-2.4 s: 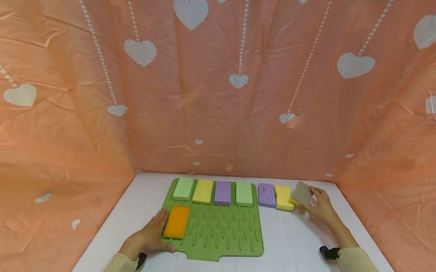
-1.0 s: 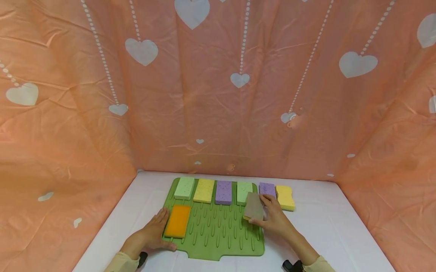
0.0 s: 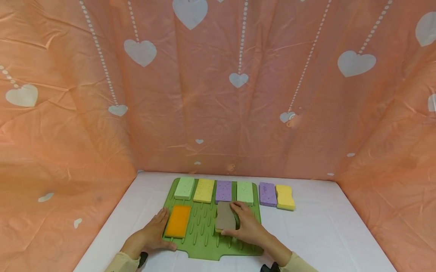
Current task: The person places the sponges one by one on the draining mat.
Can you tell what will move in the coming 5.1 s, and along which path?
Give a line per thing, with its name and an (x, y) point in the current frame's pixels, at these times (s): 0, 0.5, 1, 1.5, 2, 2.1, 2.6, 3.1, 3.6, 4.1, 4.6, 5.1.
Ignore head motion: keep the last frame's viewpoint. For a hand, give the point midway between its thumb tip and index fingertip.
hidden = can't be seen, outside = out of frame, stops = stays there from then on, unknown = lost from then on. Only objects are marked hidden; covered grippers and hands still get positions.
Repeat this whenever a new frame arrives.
gray-brown sponge: (225, 216) (213, 220) (206, 221) (201, 220) stops
right hand: (223, 217) (211, 220) (203, 220) (198, 218) (196, 218) (196, 220) (198, 219) (208, 216) (225, 210) (237, 207) (252, 204) (264, 201)

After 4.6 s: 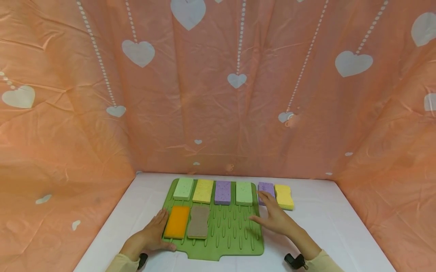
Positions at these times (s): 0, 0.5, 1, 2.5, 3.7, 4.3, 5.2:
yellow wavy-edged sponge: (284, 196) (284, 196) (284, 196) (284, 196) (285, 197) (286, 198) (272, 203)
right hand: (251, 204) (263, 201) (273, 199) (283, 197) (285, 199) (287, 200) (273, 204)

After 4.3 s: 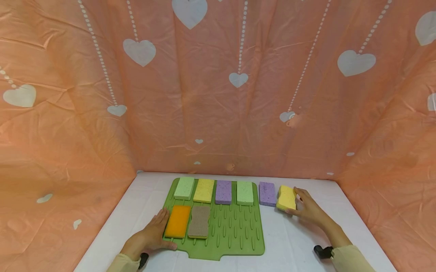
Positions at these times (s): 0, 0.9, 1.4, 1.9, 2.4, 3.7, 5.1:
yellow wavy-edged sponge: (287, 198) (273, 203) (258, 210) (246, 216) (234, 219) (222, 221) (221, 221)
right hand: (288, 200) (274, 204) (259, 211) (246, 217) (234, 220) (221, 221) (242, 204)

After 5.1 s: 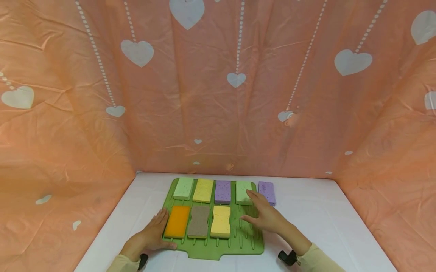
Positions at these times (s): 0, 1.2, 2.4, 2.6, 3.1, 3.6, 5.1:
purple sponge: (267, 192) (267, 192) (267, 193) (267, 192) (267, 193) (267, 194) (264, 213)
right hand: (241, 204) (262, 193) (266, 193) (266, 193) (265, 195) (265, 195) (264, 212)

